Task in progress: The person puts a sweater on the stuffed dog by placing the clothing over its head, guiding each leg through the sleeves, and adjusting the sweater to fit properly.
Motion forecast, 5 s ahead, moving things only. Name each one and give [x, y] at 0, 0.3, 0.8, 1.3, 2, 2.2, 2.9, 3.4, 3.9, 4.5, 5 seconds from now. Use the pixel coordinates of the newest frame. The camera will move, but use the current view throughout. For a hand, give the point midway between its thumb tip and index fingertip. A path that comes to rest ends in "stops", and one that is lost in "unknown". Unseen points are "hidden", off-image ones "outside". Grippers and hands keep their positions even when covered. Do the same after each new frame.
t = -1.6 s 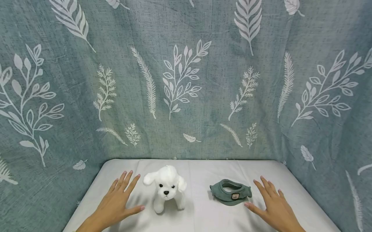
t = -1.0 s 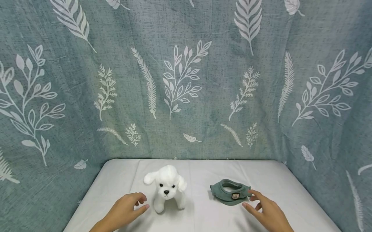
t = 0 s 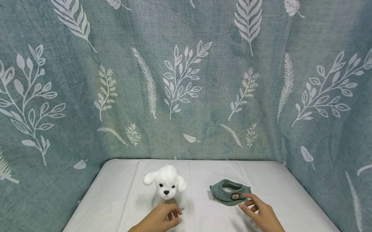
left hand: [186, 214] [196, 214] [209, 206] [217, 199] [222, 192] [224, 190] [231, 186] [230, 189] [230, 191] [230, 188] [230, 185]
right hand: [242, 196] [241, 196] [241, 195] [241, 192] [239, 188] [239, 187] [240, 185] [240, 189] [239, 191] [241, 189] [240, 186]

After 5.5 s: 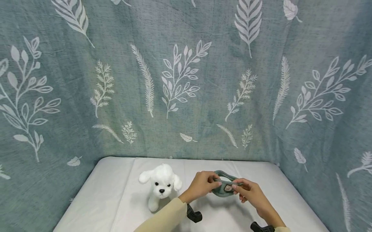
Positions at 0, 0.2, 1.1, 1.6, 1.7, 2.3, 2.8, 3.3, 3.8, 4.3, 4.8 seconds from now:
small green sweater: [224, 185] [224, 182] [216, 171] [210, 169] [208, 168] [194, 165] [182, 164] [174, 163] [166, 165] [162, 170] [160, 175]
left hand: [224, 179] [224, 177] [215, 167] [209, 164] [207, 163] [194, 160] [182, 159] [174, 158] [166, 158] [160, 163] [158, 166]
right hand: [235, 181] [235, 178] [227, 168] [221, 166] [219, 166] [206, 162] [195, 162] [186, 161] [179, 163] [173, 166] [171, 167]

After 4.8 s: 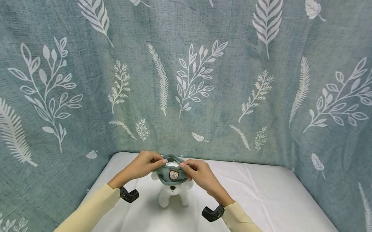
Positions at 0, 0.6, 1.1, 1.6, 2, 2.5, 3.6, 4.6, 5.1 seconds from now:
white stuffed dog: [173, 188] [173, 188] [173, 188] [181, 185] [181, 184] [184, 184] stops
small green sweater: [173, 171] [175, 179] [176, 183] [181, 180] [181, 180] [183, 184] [184, 185] stops
left hand: [171, 163] [177, 170] [177, 171] [178, 168] [178, 167] [179, 173] stops
right hand: [184, 165] [184, 169] [186, 169] [191, 167] [192, 167] [195, 171] [195, 172] [196, 171] [194, 173]

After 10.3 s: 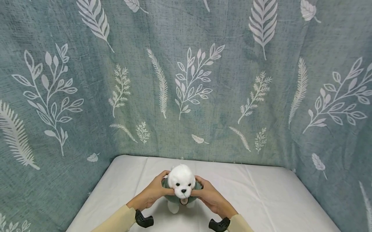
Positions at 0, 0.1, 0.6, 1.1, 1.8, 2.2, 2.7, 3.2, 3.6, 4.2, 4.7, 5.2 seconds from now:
white stuffed dog: [182, 188] [182, 188] [182, 187] [181, 187] [181, 187] [183, 186] [185, 186] [186, 190] [186, 194] [186, 196] stops
small green sweater: [181, 199] [181, 199] [181, 198] [181, 199] [181, 198] [183, 194] [185, 189] [187, 185] stops
left hand: [181, 180] [181, 179] [180, 180] [180, 181] [181, 179] [183, 177] [185, 174] [187, 176] [188, 179] [187, 180] [187, 181] [180, 178]
right hand: [193, 181] [193, 181] [193, 181] [192, 183] [192, 183] [193, 179] [195, 176] [197, 176] [197, 179] [196, 181] [195, 183] [205, 181]

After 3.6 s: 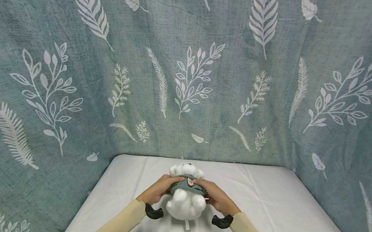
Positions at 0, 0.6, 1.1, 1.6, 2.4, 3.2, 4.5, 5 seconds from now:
small green sweater: [188, 184] [187, 184] [186, 183] [187, 184] [192, 182] [194, 182] [195, 186] [195, 188]
left hand: [188, 178] [187, 179] [187, 180] [180, 178] [196, 190] [196, 189] [198, 179] [195, 186]
right hand: [197, 179] [195, 181] [194, 183] [205, 181] [202, 188] [206, 186] [205, 182] [204, 182]

